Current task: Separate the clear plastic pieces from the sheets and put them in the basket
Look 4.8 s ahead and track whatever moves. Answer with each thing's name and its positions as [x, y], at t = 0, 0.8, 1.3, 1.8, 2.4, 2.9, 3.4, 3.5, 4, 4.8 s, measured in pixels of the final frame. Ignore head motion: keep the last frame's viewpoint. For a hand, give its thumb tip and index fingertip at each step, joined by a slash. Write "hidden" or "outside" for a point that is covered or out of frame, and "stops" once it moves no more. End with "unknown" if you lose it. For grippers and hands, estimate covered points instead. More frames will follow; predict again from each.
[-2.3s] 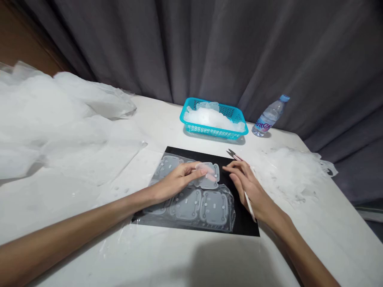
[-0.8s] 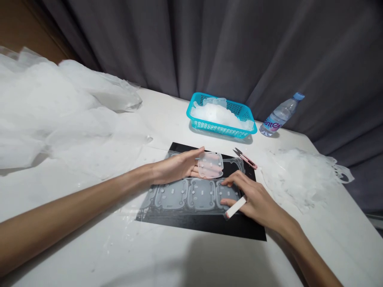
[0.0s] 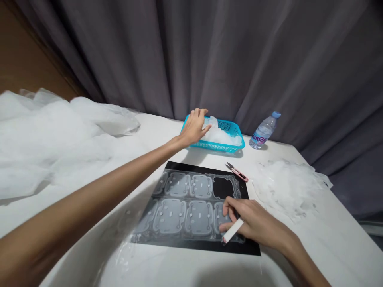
white tweezers: [233, 230] [226, 205] [228, 206] [231, 212] [261, 164] [237, 225] [245, 220] [247, 220] [261, 199] [250, 208]
clear plastic die-cut sheet: [189, 203] [189, 203] [189, 203] [189, 203] [192, 209] [179, 218] [190, 212] [190, 212] [192, 213] [194, 213]
clear plastic piece: [201, 186] [201, 186] [201, 186] [201, 186] [233, 152] [194, 191] [192, 188] [193, 188] [194, 190] [193, 192]
left hand: [212, 125]/[213, 117] [200, 217]/[204, 191] [203, 218]/[205, 190] [201, 216]/[202, 189] [201, 218]/[198, 175] [196, 186]/[201, 193] [190, 180]/[202, 184] [190, 180]/[202, 184] [189, 179]/[203, 184] [187, 175]/[205, 184]
right hand: [220, 229]/[227, 219] [204, 203]/[205, 205] [204, 203]/[204, 206] [210, 207]/[205, 207] [247, 154]/[239, 157] [202, 214]/[190, 202] [226, 196]/[228, 194] [230, 197]/[235, 200] [243, 192]/[245, 196] [238, 189]/[240, 194]

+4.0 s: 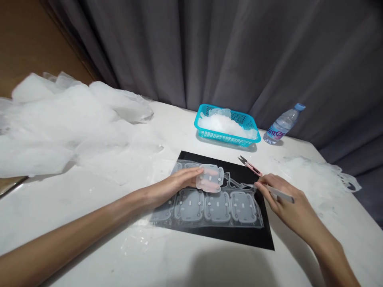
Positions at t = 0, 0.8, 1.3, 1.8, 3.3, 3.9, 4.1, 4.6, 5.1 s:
white tweezers: [278, 193] [263, 200] [261, 201] [261, 196] [211, 207] [273, 147] [281, 172] [239, 217] [226, 230]
clear plastic die-cut sheet: [205, 200] [206, 201] [203, 198] [200, 199] [200, 199] [194, 203] [188, 212] stops
clear plastic piece: [190, 167] [190, 167] [190, 167] [190, 167] [190, 167] [254, 126] [243, 139] [179, 218] [188, 200]
left hand: [205, 167]/[218, 174] [204, 163]/[220, 174] [211, 157]/[221, 167] [214, 113]/[209, 103] [194, 204]/[200, 176] [191, 204]/[190, 158] [186, 183]/[194, 176] [189, 212]/[199, 193] [192, 198]/[181, 195]
right hand: [258, 184]/[259, 189] [252, 181]/[253, 186] [242, 182]/[247, 185] [248, 176]/[248, 182] [198, 197]/[193, 196] [266, 133]/[259, 132] [260, 145]/[255, 141] [214, 200]/[206, 198] [207, 204]/[200, 203]

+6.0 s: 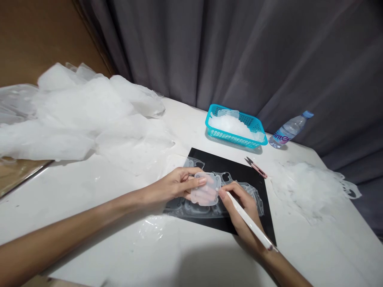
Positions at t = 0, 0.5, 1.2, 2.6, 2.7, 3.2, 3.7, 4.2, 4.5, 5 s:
white tweezers: [247, 218] [233, 203] [228, 201] stops
pink thread snips: [256, 167] [256, 167] [259, 161] [223, 191] [223, 191] [221, 191] [221, 191] [228, 188] [223, 192] [222, 193]
clear plastic piece: [205, 189] [202, 179] [195, 183] [202, 192] stops
left hand: [211, 181]/[213, 187] [211, 185]/[207, 177] [209, 182]/[203, 173] [212, 191]/[208, 191] [212, 191]/[208, 191] [212, 191]/[208, 191] [212, 191]/[210, 190] [211, 192]/[210, 191] stops
right hand: [222, 191]/[220, 199] [234, 186]/[223, 172] [264, 165]/[260, 169] [231, 196]/[217, 187] [231, 196]/[217, 186] [230, 197]/[216, 186] [229, 197]/[216, 189] [236, 191]/[222, 181] [232, 196]/[219, 185] [231, 197]/[218, 187]

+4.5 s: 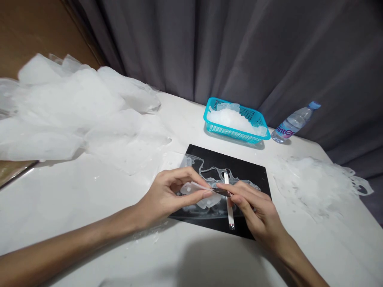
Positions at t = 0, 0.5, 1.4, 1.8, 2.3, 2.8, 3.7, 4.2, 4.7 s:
white tweezers: [229, 200] [229, 200] [229, 200] [229, 200] [229, 200] [241, 204] [295, 186] [224, 186] [216, 187]
pink thread snips: [223, 192] [222, 193] [252, 162] [258, 161] [262, 164] stops
clear plastic die-cut sheet: [215, 204] [215, 204] [215, 204] [215, 204] [215, 204] [215, 204] [223, 193] [214, 195] [214, 195]
clear plastic piece: [201, 195] [201, 195] [201, 189] [203, 189] [203, 169] [233, 113] hidden hidden hidden
left hand: [208, 194]/[209, 192] [208, 195]/[209, 192] [209, 181]/[204, 181] [208, 172]/[212, 174] [213, 163]/[211, 153] [248, 99]/[244, 94] [204, 185]/[210, 165] [194, 188]/[199, 169] [195, 190]/[198, 170]
right hand: [232, 197]/[218, 185] [231, 198]/[217, 186] [251, 168]/[247, 159] [262, 162]/[258, 158] [224, 188]/[223, 170] [241, 191]/[233, 178] [282, 160]/[274, 167] [201, 180]/[200, 178] [198, 181]/[198, 184]

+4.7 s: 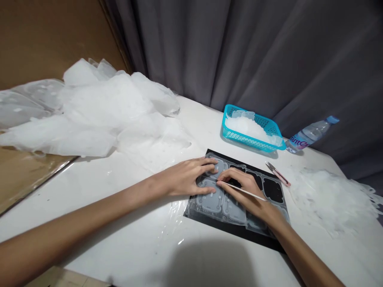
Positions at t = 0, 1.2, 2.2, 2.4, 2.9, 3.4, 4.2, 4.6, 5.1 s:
white tweezers: [242, 191] [247, 191] [304, 212] [299, 213] [291, 204] [291, 205] [294, 214] [298, 197] [300, 208]
clear plastic die-cut sheet: [233, 198] [239, 197] [246, 199] stops
clear plastic piece: [217, 167] [218, 164] [229, 196] [230, 196] [229, 196] [227, 191] [226, 189] [224, 189] [222, 188]
left hand: [216, 192]/[217, 173] [213, 199]/[216, 185] [229, 187]/[227, 182] [229, 177]/[229, 182] [229, 193]/[226, 186] [231, 181]/[224, 188] [231, 175]/[225, 182] [228, 169]/[227, 182] [225, 161]/[226, 177]
right hand: [220, 183]/[220, 186] [236, 159]/[227, 160] [261, 199]/[254, 199] [263, 196]/[259, 201] [269, 183]/[267, 179] [268, 184]/[267, 181] [268, 197]/[264, 189] [281, 176]/[277, 172] [268, 192]/[274, 192]

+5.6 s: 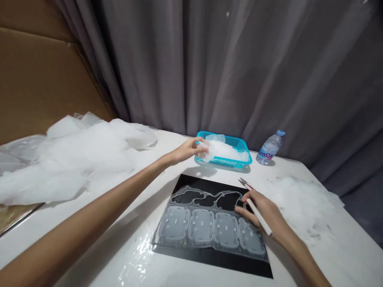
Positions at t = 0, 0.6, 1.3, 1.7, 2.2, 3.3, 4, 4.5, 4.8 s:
white tweezers: [258, 215] [266, 202] [290, 248] [281, 250] [282, 262] [275, 233] [276, 247] [253, 223] [250, 223]
clear plastic die-cut sheet: [211, 221] [219, 213] [211, 203] [211, 203] [211, 203] [206, 203] [204, 200] stops
clear plastic piece: [252, 238] [252, 238] [252, 238] [252, 238] [252, 238] [238, 206] [231, 209] [224, 222] [225, 228]
left hand: [212, 149]/[208, 147] [217, 231]/[219, 197] [238, 261]/[244, 238] [233, 265]/[241, 237] [236, 261]/[243, 238] [231, 265]/[240, 234] [229, 201]/[231, 221] [232, 216]/[232, 219] [233, 220]/[227, 230]
right hand: [239, 202]/[246, 201] [255, 185]/[252, 188] [255, 235]/[254, 237] [251, 238]/[249, 239] [252, 240]/[248, 242] [254, 206]/[248, 204] [247, 221]/[238, 216] [237, 205]/[233, 209] [230, 215]/[233, 222]

